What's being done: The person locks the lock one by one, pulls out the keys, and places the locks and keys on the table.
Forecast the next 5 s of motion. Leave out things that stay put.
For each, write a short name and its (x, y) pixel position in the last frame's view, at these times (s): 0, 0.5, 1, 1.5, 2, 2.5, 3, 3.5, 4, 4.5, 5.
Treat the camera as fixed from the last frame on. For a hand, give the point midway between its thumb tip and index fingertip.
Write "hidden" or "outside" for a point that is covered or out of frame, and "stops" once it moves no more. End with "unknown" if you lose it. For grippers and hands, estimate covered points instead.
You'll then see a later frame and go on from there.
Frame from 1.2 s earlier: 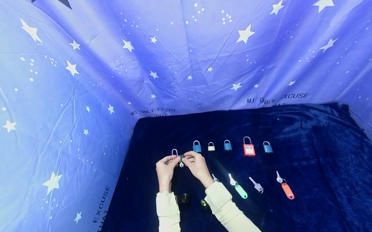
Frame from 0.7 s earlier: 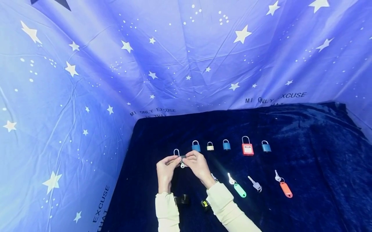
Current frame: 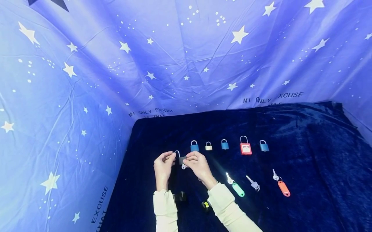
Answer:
left hand: (178, 153) (178, 153) (183, 152) (187, 151) (188, 151) (184, 148) (185, 148) (187, 148) (191, 148) stops

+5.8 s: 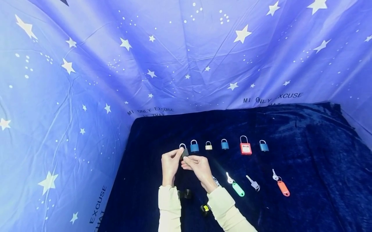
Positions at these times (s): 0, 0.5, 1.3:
dark grey padlock: (184, 151) (182, 150) (179, 144)
small silver key: hidden (183, 158) (183, 168)
left hand: (188, 149) (185, 149) (182, 143)
right hand: (188, 158) (187, 159) (188, 173)

